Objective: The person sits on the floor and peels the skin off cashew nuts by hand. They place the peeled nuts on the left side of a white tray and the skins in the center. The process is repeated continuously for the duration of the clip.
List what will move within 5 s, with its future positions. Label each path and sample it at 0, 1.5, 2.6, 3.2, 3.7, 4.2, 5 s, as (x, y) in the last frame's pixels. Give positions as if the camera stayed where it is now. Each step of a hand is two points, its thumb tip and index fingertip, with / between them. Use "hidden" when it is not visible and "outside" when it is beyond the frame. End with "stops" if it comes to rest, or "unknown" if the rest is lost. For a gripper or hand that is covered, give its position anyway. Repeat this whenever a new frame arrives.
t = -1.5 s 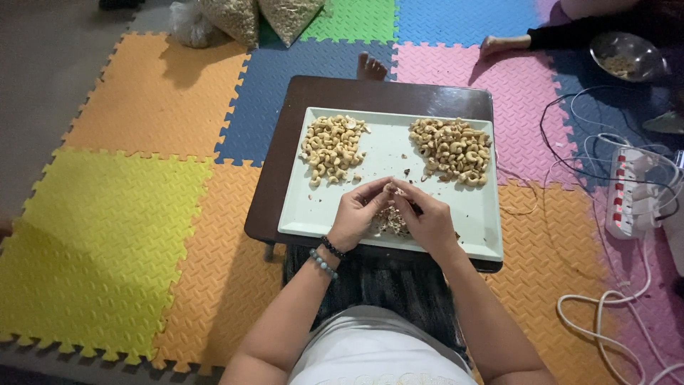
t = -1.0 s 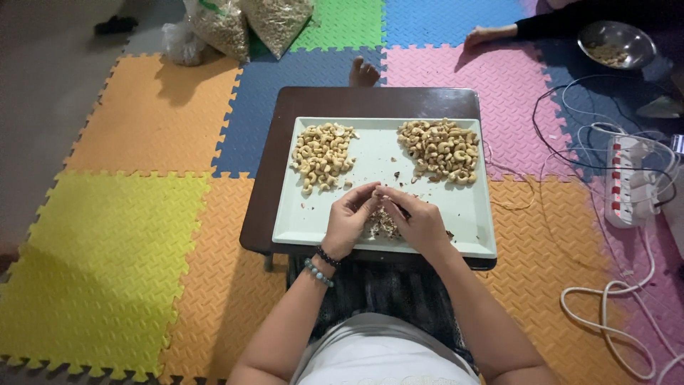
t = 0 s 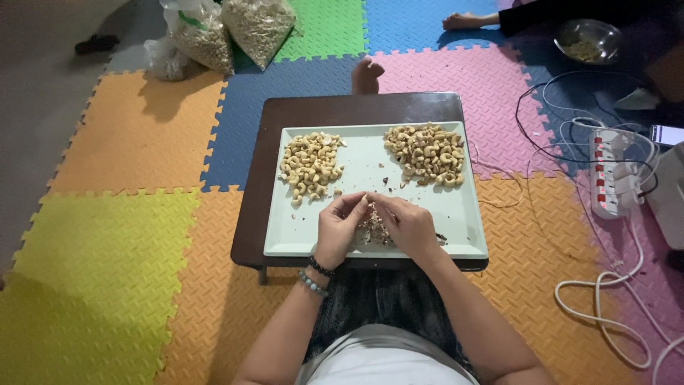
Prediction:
small black peeling knife: (408, 219) (410, 217) (413, 218) (430, 213) (445, 215) (456, 217) (465, 217)
left hand: (368, 200)/(367, 192) (359, 196)/(361, 192) (323, 188)/(339, 176) (355, 219)/(370, 192) (346, 193)/(352, 173) (344, 186)/(346, 167) (406, 172)/(410, 162)
right hand: (375, 204)/(370, 194) (380, 203)/(373, 192) (377, 205)/(379, 198) (397, 197)/(397, 179) (412, 198)/(410, 184) (421, 198)/(424, 183) (429, 198)/(433, 182)

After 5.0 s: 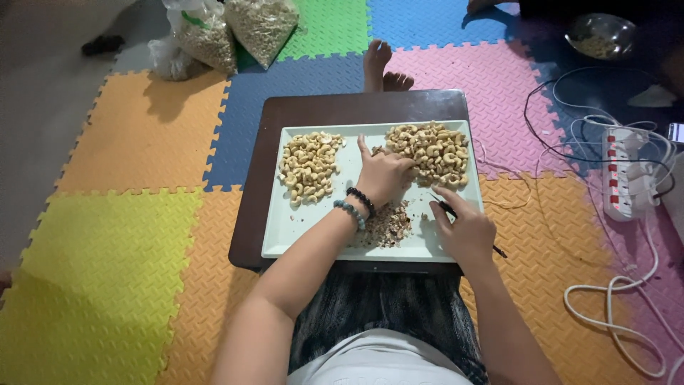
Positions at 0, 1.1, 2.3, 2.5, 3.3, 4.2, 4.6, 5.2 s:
small black peeling knife: (468, 226) (414, 213) (410, 216) (410, 216) (413, 217) stops
left hand: (407, 177)/(411, 166) (371, 182)/(374, 180) (375, 190)/(378, 173) (377, 191)/(380, 174) (380, 191)/(379, 181) (375, 184)/(378, 172) (380, 189)/(383, 172) (381, 194)/(383, 186)
right hand: (431, 205)/(434, 188) (386, 193)/(382, 176) (385, 197)/(382, 180) stops

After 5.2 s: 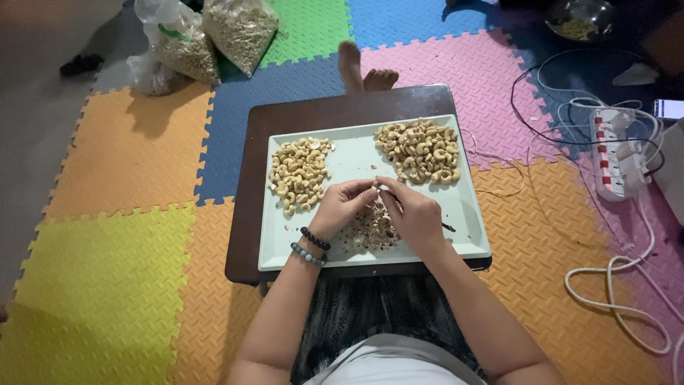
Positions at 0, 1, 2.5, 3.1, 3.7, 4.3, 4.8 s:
small black peeling knife: (416, 210) (416, 210) (418, 210) (414, 210) (412, 208) (403, 224) (404, 225)
cashew nut: (376, 184) (372, 184) (371, 185) (371, 184) (372, 182) (356, 206) (357, 207)
left hand: (377, 190)/(378, 182) (366, 184)/(376, 186) (367, 182)/(371, 192) (364, 181)/(371, 184) (372, 191)/(371, 171) (359, 213)/(357, 198) (362, 213)/(358, 200)
right hand: (383, 191)/(378, 179) (381, 194)/(375, 183) (386, 193)/(376, 185) (383, 191)/(376, 183) (386, 191)/(378, 181) (367, 212)/(361, 205) (369, 210)/(363, 203)

